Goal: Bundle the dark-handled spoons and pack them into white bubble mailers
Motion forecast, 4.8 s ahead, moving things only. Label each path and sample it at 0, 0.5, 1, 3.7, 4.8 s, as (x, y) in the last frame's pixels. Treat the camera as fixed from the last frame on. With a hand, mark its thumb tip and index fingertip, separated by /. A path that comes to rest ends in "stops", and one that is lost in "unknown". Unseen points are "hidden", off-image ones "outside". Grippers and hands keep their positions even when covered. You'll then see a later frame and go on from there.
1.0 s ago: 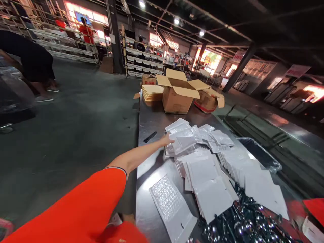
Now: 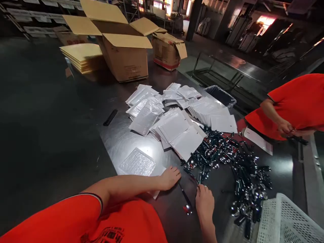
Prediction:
bundle of dark-handled spoons: (187, 198) (184, 187) (170, 196) (169, 193) (164, 192)
dark-handled spoon: hidden (208, 208) (208, 208) (209, 196) hidden
left hand: (175, 183)/(179, 182) (182, 186)/(179, 185) (182, 171)/(179, 174) (185, 167)/(183, 171) (179, 162)/(176, 172)
right hand: (200, 189)/(196, 191) (188, 193)/(185, 196) (181, 195)/(178, 196) (227, 195)/(229, 196) (219, 164)/(218, 165)

